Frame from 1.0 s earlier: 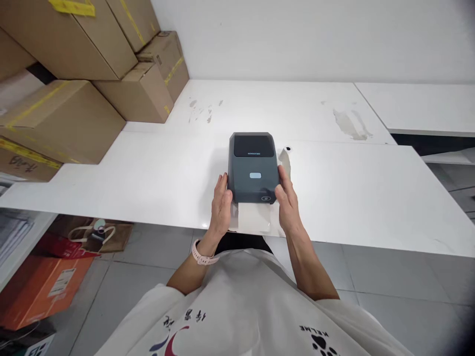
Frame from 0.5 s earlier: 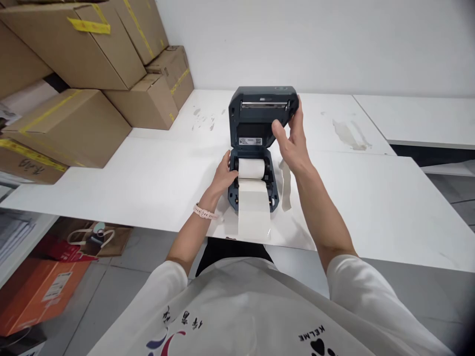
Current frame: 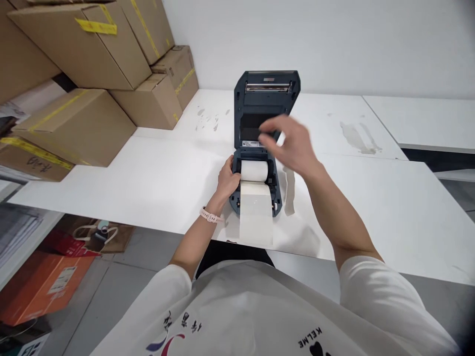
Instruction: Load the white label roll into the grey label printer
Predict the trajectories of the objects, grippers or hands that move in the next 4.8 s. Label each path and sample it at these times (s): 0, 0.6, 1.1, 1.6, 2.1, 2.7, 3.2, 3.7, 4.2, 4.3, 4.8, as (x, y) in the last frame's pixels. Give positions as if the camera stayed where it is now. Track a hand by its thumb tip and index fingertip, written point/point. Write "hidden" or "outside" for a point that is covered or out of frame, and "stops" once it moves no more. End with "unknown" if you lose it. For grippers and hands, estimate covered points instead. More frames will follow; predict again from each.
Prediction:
grey label printer lid: (265, 107) (265, 107) (265, 107) (265, 107) (265, 107) (265, 107) (265, 107) (265, 107) (265, 105) (266, 108) (256, 176)
large white label roll: (254, 171) (333, 181) (319, 181) stops
small white label roll: (291, 165) (291, 165) (291, 165) (299, 154) (245, 179) (238, 179) (250, 178) stops
right hand: (259, 140)/(259, 118) (320, 201)/(310, 161) (335, 169)/(325, 155) (295, 163)/(291, 161) (252, 181)/(253, 178) (249, 206)/(242, 201) (256, 207)/(251, 201) (258, 208)/(252, 201) (319, 55)/(304, 54) (317, 50)/(285, 66) (269, 192)/(281, 167)

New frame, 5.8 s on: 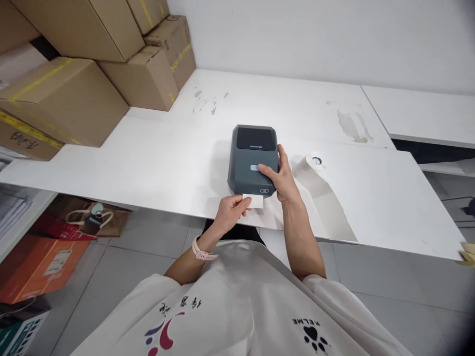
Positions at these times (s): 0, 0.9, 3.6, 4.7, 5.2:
grey label printer lid: (254, 158) (267, 95) (264, 86) stops
large white label roll: (313, 165) hidden (252, 151) stops
left hand: (252, 199)/(242, 215) (242, 158)/(233, 141) (236, 160)/(233, 137) (243, 163)/(233, 149) (246, 173)/(232, 155)
right hand: (260, 167)/(279, 144) (299, 97)/(301, 80) (251, 163)/(245, 145) (249, 190)/(242, 177) (317, 65)/(318, 44)

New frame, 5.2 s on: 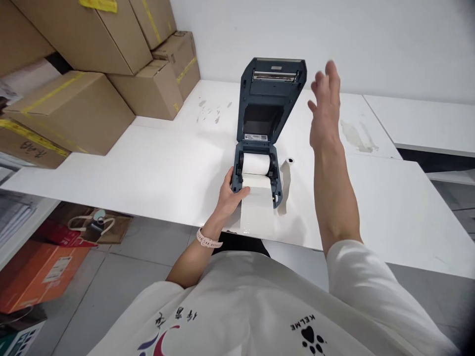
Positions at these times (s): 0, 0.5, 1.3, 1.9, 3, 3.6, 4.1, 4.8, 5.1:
grey label printer lid: (269, 99) (261, 165) (259, 169) (259, 169) (270, 117) (269, 97) stops
large white label roll: (256, 164) (256, 164) (256, 164) (256, 164) (256, 164) (253, 162) (336, 174) (315, 169) (315, 169)
small white label roll: (289, 163) (289, 163) (289, 163) (289, 163) (289, 163) (289, 163) (289, 163) (289, 163) (296, 156)
left hand: (251, 184)/(236, 164) (223, 177)/(221, 170) (239, 203)/(233, 200) (245, 216)/(237, 230) (240, 162)/(234, 149) (237, 170)/(237, 160) stops
right hand: (323, 79)/(323, 58) (282, 175)/(273, 175) (274, 196)/(268, 179) (256, 193)/(257, 182) (286, 119)/(326, 74) (250, 174)/(245, 150) (327, 183)/(328, 161) (299, 164)/(287, 157) (292, 168)/(288, 162)

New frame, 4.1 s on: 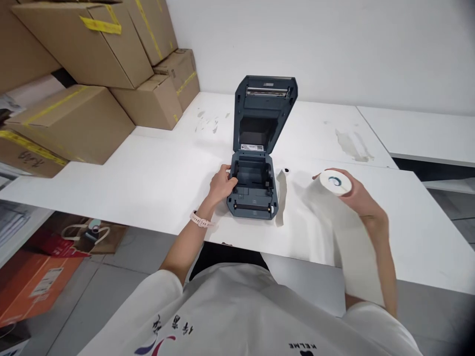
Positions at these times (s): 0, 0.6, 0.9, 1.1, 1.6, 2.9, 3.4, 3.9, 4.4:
grey label printer lid: (263, 112) (263, 112) (263, 112) (263, 112) (263, 112) (263, 112) (263, 112) (259, 149) (255, 181)
large white label roll: (331, 186) (313, 180) stops
small white label roll: (285, 173) (285, 173) (291, 168) (272, 170) (247, 179) (251, 180) stops
left hand: (233, 181)/(233, 170) (234, 181)/(234, 170) (235, 181)/(234, 170) (235, 181)/(233, 170) (236, 180)/(233, 170) (244, 179)/(236, 163) (242, 174)/(236, 162) (215, 163)/(227, 161) (244, 191)/(235, 173)
right hand: (322, 195)/(323, 173) (294, 175)/(283, 167) (286, 179)/(284, 173) (271, 182)/(272, 175) (253, 187)/(246, 182) (259, 215)/(243, 198) (297, 162)/(304, 126) unknown

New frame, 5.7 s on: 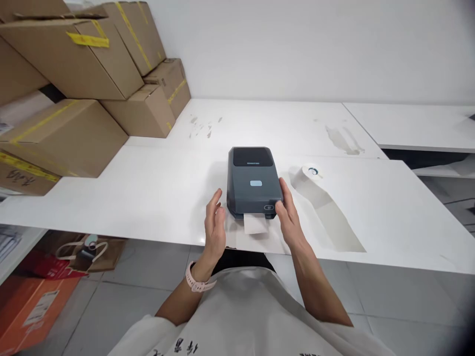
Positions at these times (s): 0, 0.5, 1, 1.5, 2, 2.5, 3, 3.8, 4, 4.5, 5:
grey label printer lid: (254, 178) (257, 118) (255, 114) stops
large white label roll: (310, 175) (310, 175) (310, 175) (310, 175) (310, 175) (314, 164) (248, 172) stops
small white label roll: (249, 181) (249, 181) (249, 183) (294, 154) (284, 165) stops
left hand: (223, 205)/(226, 191) (239, 173)/(231, 157) unknown
right hand: (275, 198)/(282, 175) (275, 128)/(290, 104) (251, 185)/(240, 183) (293, 164)/(289, 154) (312, 160)/(298, 148) (307, 173)/(292, 164) (246, 184)/(241, 168) (243, 213)/(238, 197) (243, 213)/(238, 199) (245, 213)/(242, 206) (285, 101)/(273, 98)

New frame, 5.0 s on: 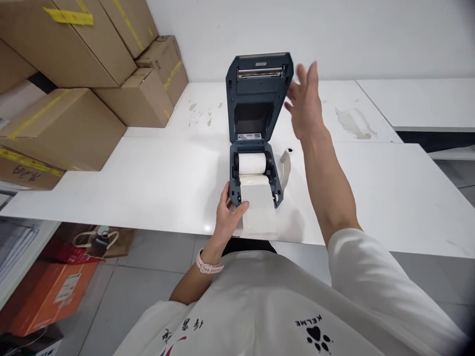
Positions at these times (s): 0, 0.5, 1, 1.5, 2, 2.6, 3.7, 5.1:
grey label printer lid: (258, 96) (258, 169) stops
large white label roll: (252, 163) hidden hidden hidden hidden hidden (249, 164) (298, 154)
left hand: (247, 201)/(231, 181) (226, 187)/(220, 176) (240, 190)/(226, 177) (254, 220)/(249, 224) (230, 204)/(232, 206) (233, 200)/(229, 179) (234, 174)/(232, 159) (235, 173)/(233, 157)
right hand: (292, 80)/(278, 77) (280, 187)/(268, 171) (277, 196)/(268, 179) (278, 195)/(269, 182) (259, 192)/(257, 182) (285, 203)/(285, 177) (249, 176)/(238, 152) (304, 152)/(292, 145)

